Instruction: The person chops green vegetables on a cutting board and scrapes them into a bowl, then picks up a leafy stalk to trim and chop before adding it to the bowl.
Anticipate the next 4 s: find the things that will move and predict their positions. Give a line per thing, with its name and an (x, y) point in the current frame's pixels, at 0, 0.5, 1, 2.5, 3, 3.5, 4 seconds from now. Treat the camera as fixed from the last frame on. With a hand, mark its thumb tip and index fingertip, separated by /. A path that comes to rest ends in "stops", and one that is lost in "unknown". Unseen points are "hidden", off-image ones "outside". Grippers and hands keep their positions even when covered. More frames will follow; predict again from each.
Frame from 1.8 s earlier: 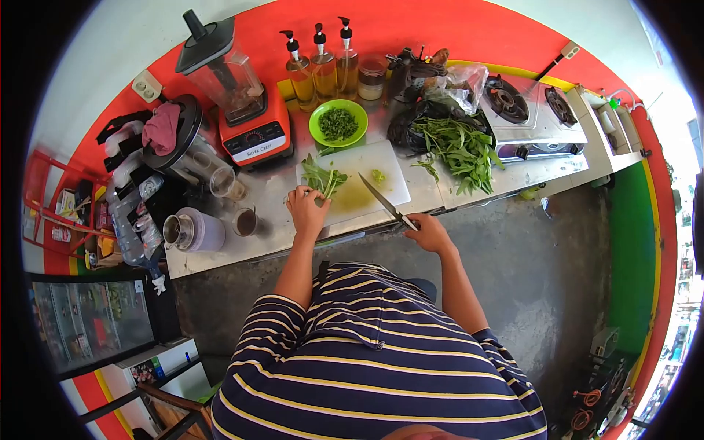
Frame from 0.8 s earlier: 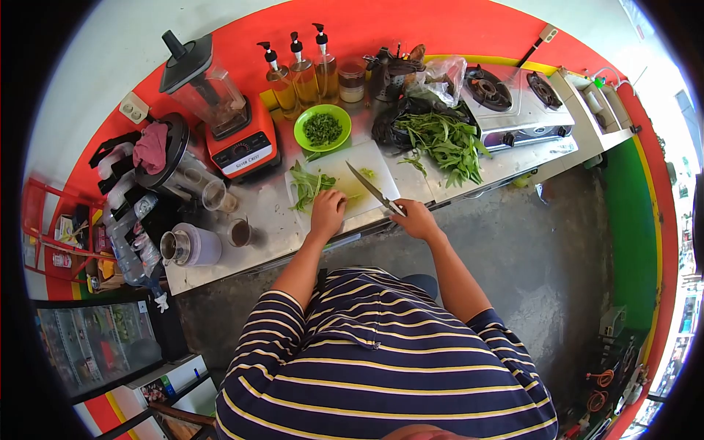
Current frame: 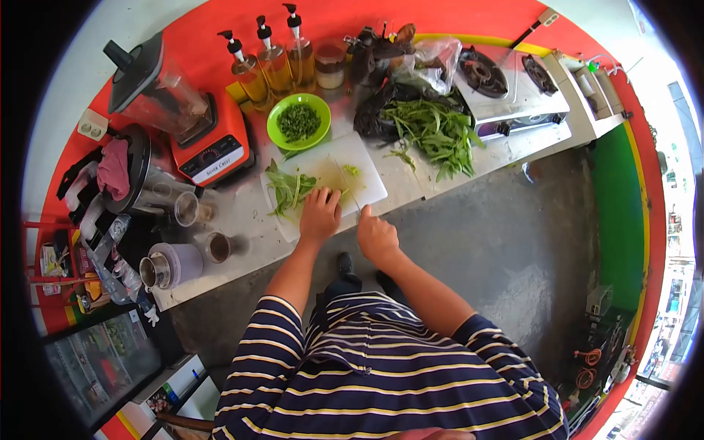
kitchen knife: (353, 198) (349, 194) (349, 193) (343, 189) (342, 193) (341, 192) (338, 187)
right hand: (367, 220)/(370, 213) (364, 221)/(367, 212) (362, 219)/(366, 211) (355, 211)/(358, 200) (353, 218)/(356, 206) (351, 218)/(355, 208) (349, 212)/(354, 201)

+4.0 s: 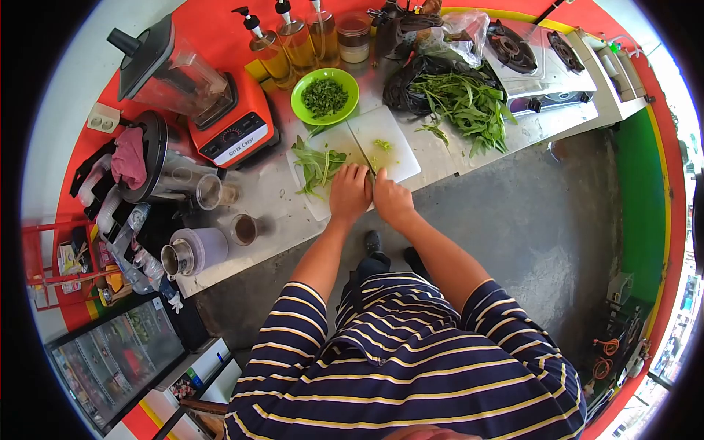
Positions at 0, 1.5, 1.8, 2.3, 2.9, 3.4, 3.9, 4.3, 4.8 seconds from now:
kitchen knife: (370, 163) (373, 160) (376, 162) (368, 174) (362, 167) (362, 169) (362, 172) stops
green vegetable stalk: (371, 174) (363, 180) (359, 184) (363, 185) (360, 182) (359, 186) (358, 180) stops
left hand: (366, 176)/(365, 170) (364, 180)/(360, 172) (357, 200)/(353, 180) (360, 199)/(356, 179) (359, 200)/(353, 181) (358, 199)/(351, 181) (358, 198)/(350, 179) (350, 190)/(350, 180) (350, 189)/(350, 179)
right hand: (382, 188)/(386, 177) (385, 178)/(389, 168) (385, 190)/(395, 183) (380, 199)/(387, 191) (376, 186)/(379, 177) (376, 189)/(381, 179) (379, 198)/(383, 189) stops

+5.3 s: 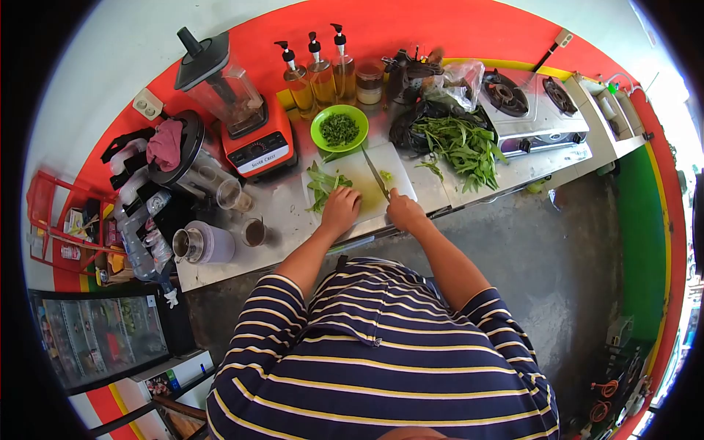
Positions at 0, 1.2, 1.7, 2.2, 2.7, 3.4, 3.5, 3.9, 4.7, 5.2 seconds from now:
kitchen knife: (381, 183) (369, 195) (370, 192) (369, 190) (372, 188) (395, 189) (391, 192) (395, 187) (385, 193) (383, 191)
green vegetable stalk: hidden hidden hidden hidden hidden (335, 192) (334, 191) (355, 201) (363, 198) (366, 195)
left hand: (359, 199)/(359, 193) (364, 196)/(362, 192) (366, 196)/(364, 191) (366, 195)/(364, 191) (358, 195)/(359, 191) (329, 198)/(326, 193) (328, 197)/(325, 193) (344, 202)/(342, 197) (357, 208)/(365, 197) (357, 209)/(364, 194)
right hand: (394, 204)/(397, 196) (380, 219)/(384, 209) (379, 211)/(382, 203) (380, 214)/(382, 203) (387, 210)/(390, 201) (410, 213)/(410, 196) (409, 214)/(409, 199) (406, 210)/(410, 196) (395, 208)/(405, 206) (401, 209)/(404, 201)

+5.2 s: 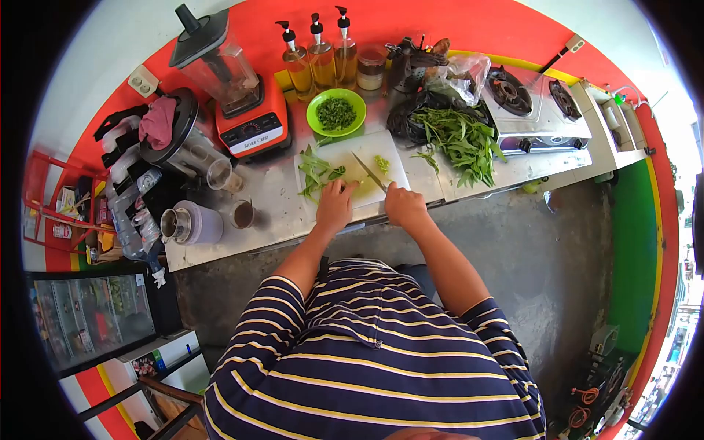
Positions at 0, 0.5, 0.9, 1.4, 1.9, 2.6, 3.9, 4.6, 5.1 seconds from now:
left hand: (348, 196)/(356, 181) (347, 197)/(359, 180) (348, 196)/(359, 182) (347, 196)/(357, 183) (347, 196)/(356, 183) (347, 194)/(355, 184) (347, 191)/(353, 183) (362, 188)/(368, 181) (362, 189)/(367, 183)
right hand: (393, 199)/(396, 191) (394, 204)/(396, 193) (389, 204)/(392, 192) (384, 211)/(386, 195) (381, 217)/(385, 204) (382, 206)/(384, 196) (377, 206)/(381, 199) (392, 196)/(397, 189) (387, 202)/(391, 196)

